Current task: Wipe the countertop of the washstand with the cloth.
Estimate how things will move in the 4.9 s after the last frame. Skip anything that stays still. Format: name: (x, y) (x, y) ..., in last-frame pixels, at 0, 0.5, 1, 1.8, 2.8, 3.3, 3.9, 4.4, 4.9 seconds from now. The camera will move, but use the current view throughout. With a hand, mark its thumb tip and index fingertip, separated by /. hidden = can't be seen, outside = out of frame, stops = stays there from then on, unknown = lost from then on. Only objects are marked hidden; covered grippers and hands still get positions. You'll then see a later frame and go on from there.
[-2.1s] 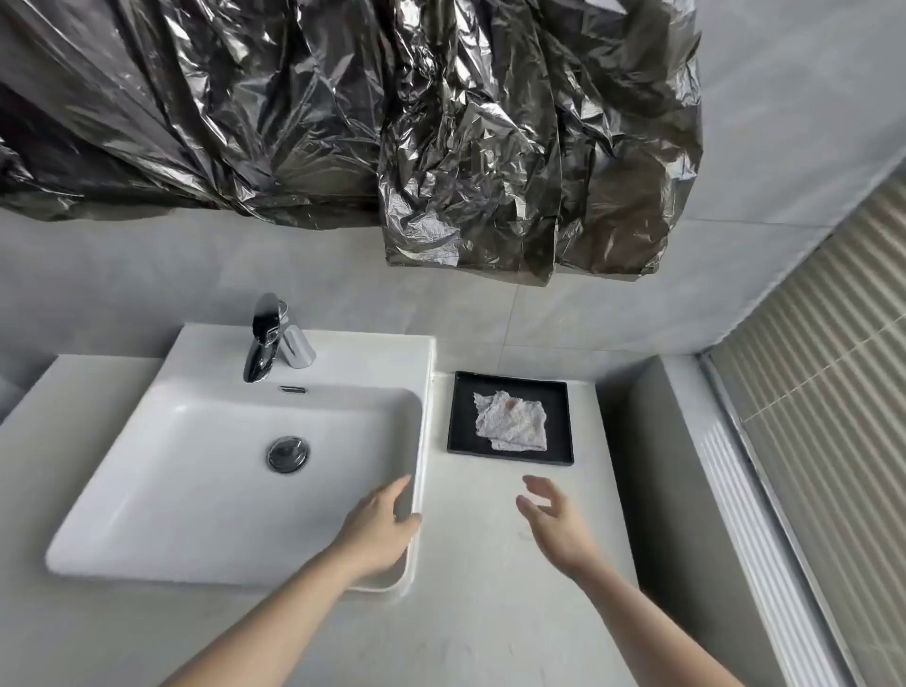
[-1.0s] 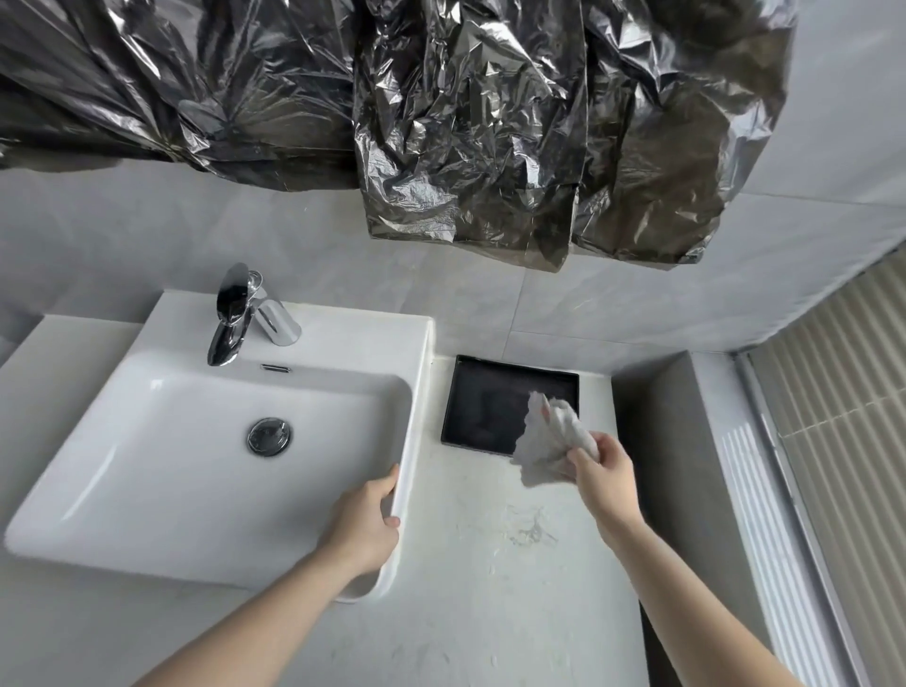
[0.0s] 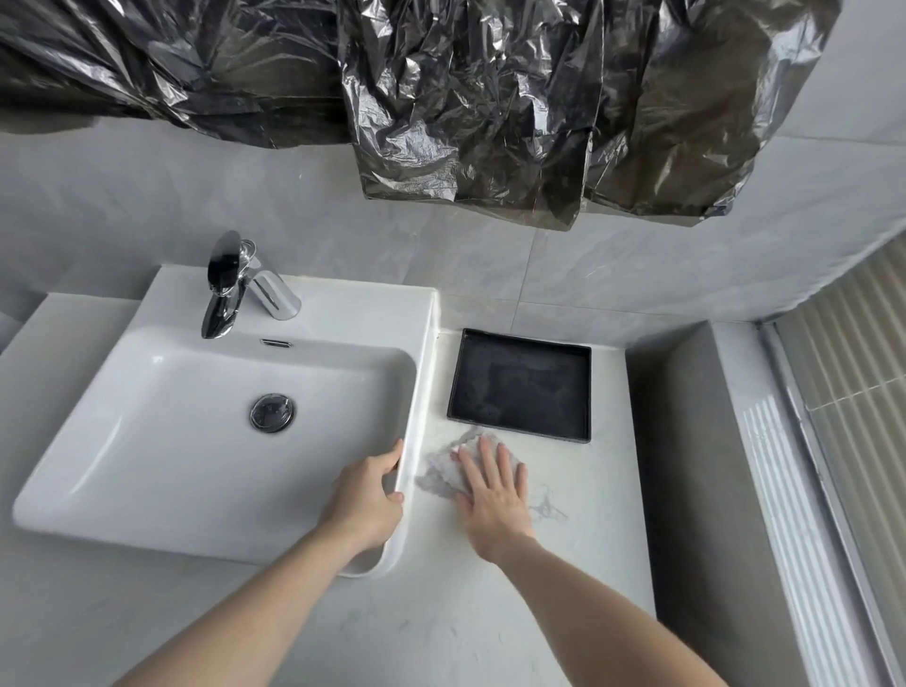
small gray-white cloth: (467, 469) (546, 485) (524, 521) (451, 556) (548, 605) (505, 584) (615, 662) outside outside
left hand: (394, 492)/(394, 436) (383, 525)/(403, 490) (289, 676)/(265, 585) outside/(271, 579) outside/(275, 578) outside/(277, 578) outside/(277, 578) outside/(277, 581) outside/(259, 643)
right hand: (466, 486)/(469, 445) (575, 528)/(555, 471) (533, 544)/(538, 499) (443, 587)/(446, 534) (525, 631)/(549, 579) (466, 599)/(503, 549) (590, 676)/(627, 630) outside/(452, 657) outside

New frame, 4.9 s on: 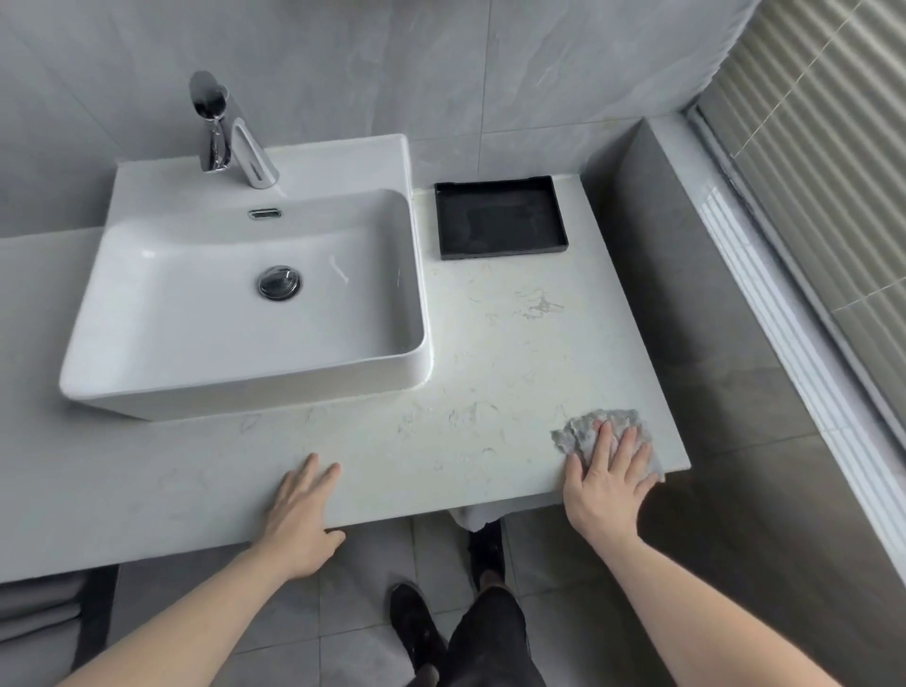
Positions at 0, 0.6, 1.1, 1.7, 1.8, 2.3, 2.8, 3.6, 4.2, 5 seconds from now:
small gray-white cloth: (606, 443) (538, 445) (523, 391) (462, 322) (457, 312) (447, 431) (434, 437) (397, 418) (218, 440) (45, 459)
left hand: (343, 529)/(333, 458) (334, 544)/(336, 472) (324, 535)/(338, 469) (330, 533)/(337, 470) (329, 533)/(337, 472) (320, 532)/(333, 468) (180, 591)/(199, 532) (57, 552)/(75, 504) outside outside
right hand: (575, 456)/(608, 427) (525, 466)/(541, 422) (491, 413)/(513, 374) (447, 351)/(448, 310) (438, 342)/(440, 303) (451, 461)/(446, 413) (405, 457)/(441, 422) (363, 437)/(407, 413) (212, 464)/(237, 424) (24, 490)/(51, 445)

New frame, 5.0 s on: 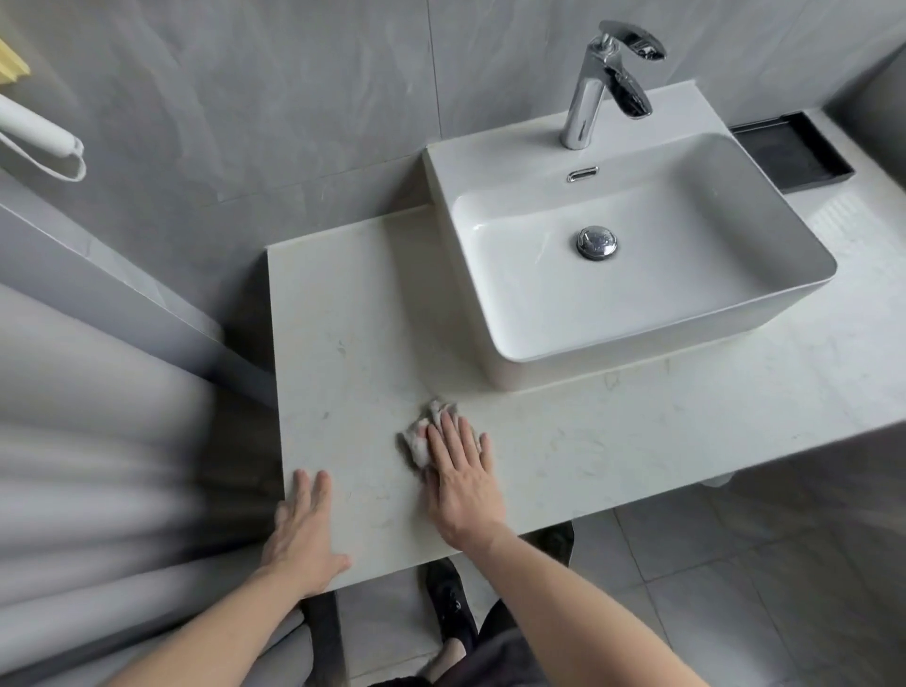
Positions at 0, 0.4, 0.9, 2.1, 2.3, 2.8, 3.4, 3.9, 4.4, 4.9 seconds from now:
small gray-white cloth: (439, 436) (639, 419) (504, 491) (491, 489) (576, 455) (540, 457) (607, 417) (478, 473) (388, 513) (360, 503)
left hand: (352, 553)/(321, 466) (353, 554)/(320, 465) (355, 553)/(321, 466) (354, 554)/(320, 467) (354, 555)/(320, 468) (349, 555)/(319, 468) (331, 555)/(318, 469) (296, 539)/(307, 473) (284, 497)/(287, 456) (253, 501)/(283, 466)
right hand: (434, 467)/(437, 423) (629, 437)/(654, 405) (486, 519)/(510, 473) (485, 522)/(496, 470) (573, 483)/(593, 438) (512, 491)/(539, 445) (591, 442)/(616, 398) (447, 503)/(480, 461) (385, 546)/(407, 496) (330, 534)/(366, 489)

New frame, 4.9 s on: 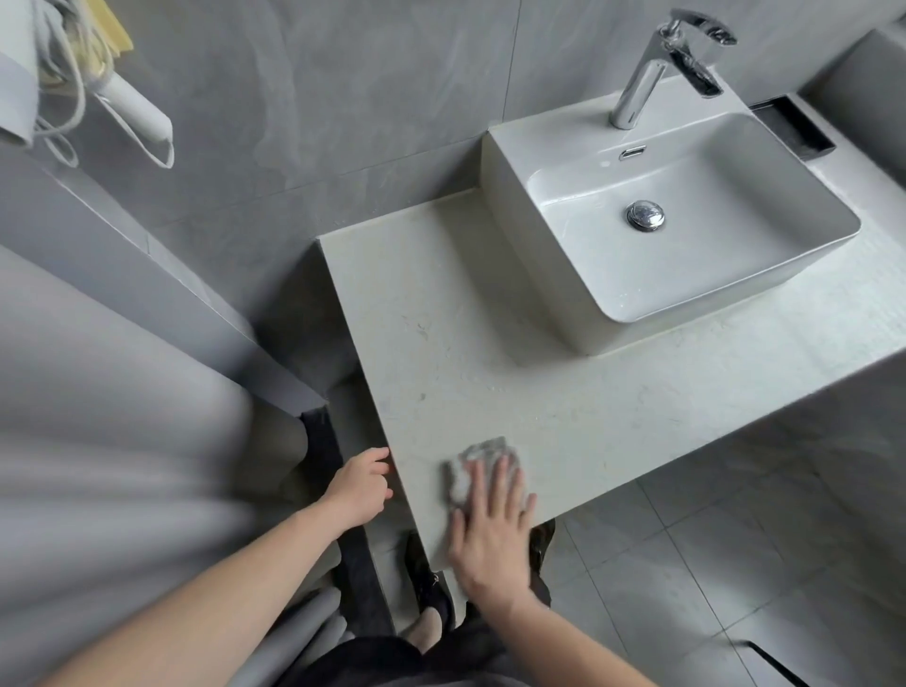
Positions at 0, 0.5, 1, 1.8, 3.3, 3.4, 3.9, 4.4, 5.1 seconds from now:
small gray-white cloth: (484, 473) (546, 430) (521, 400) (531, 371) (409, 385) (455, 352) (439, 323) (467, 310) (383, 327)
left hand: (371, 488)/(384, 452) (397, 428)/(380, 404) (389, 418)/(376, 411) (389, 431)/(390, 436) (389, 433)/(393, 440) (389, 434)/(395, 443) (390, 431)/(397, 442) (391, 431)/(390, 433) (390, 431)/(391, 433)
right hand: (461, 506)/(487, 459) (538, 456)/(555, 415) (508, 427)/(528, 387) (523, 396)/(537, 359) (429, 399)/(409, 365) (471, 370)/(460, 335) (435, 348)/(437, 309) (478, 326)/(473, 296) (390, 350)/(377, 315)

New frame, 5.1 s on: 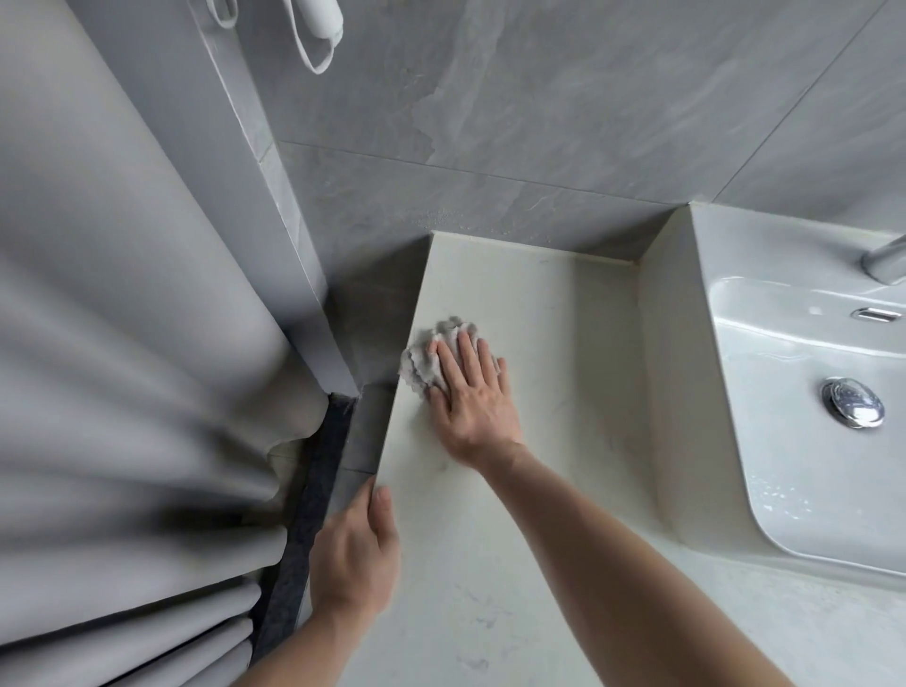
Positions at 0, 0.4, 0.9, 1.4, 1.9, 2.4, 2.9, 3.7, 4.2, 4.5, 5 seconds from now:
small gray-white cloth: (444, 358) (589, 329) (444, 307) (588, 290) (448, 281) (594, 279) (441, 286) (451, 296) (549, 298) (568, 329) (457, 339)
right hand: (437, 389)/(446, 342) (583, 348)/(608, 321) (430, 334)/(444, 296) (572, 301)/(603, 291) (440, 306)/(452, 271) (566, 293)/(606, 278) (432, 311)/(437, 275) (435, 324)/(451, 285) (553, 318)/(563, 284) (550, 354)/(576, 321) (464, 363)/(460, 321)

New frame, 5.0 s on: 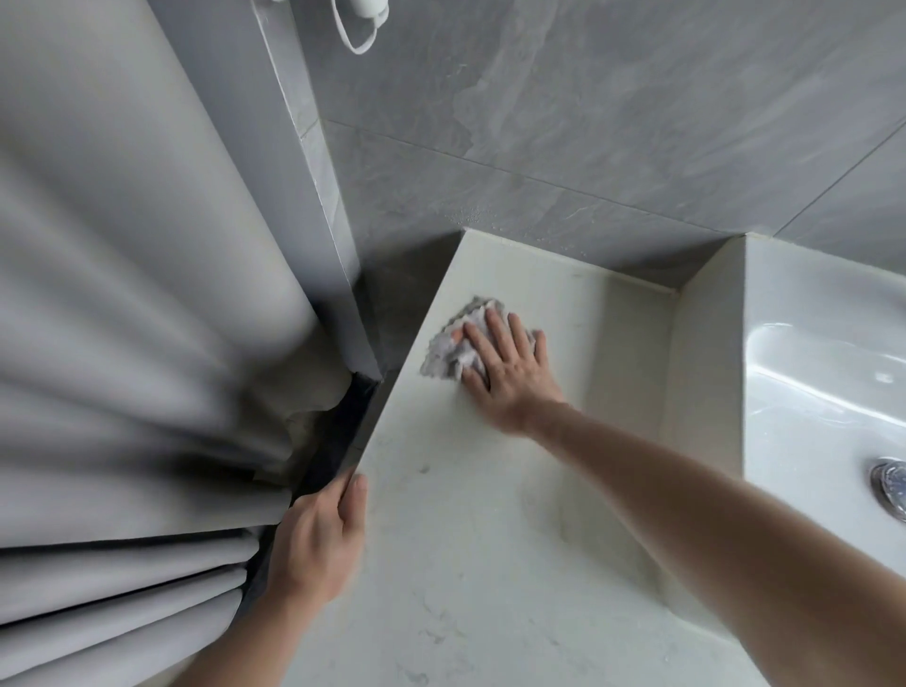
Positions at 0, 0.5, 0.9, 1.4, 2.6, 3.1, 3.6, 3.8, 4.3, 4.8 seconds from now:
small gray-white cloth: (467, 341) (465, 333) (424, 490) (618, 328) (478, 449) (420, 550) (696, 681) (679, 667) (554, 622) outside
right hand: (468, 367)/(473, 323) (468, 362)/(473, 318) (444, 528)/(433, 464) (596, 340)/(634, 320) (470, 483)/(488, 431) (410, 600)/(431, 532) outside/(729, 673) (639, 686)/(706, 654) (547, 669)/(589, 610) outside

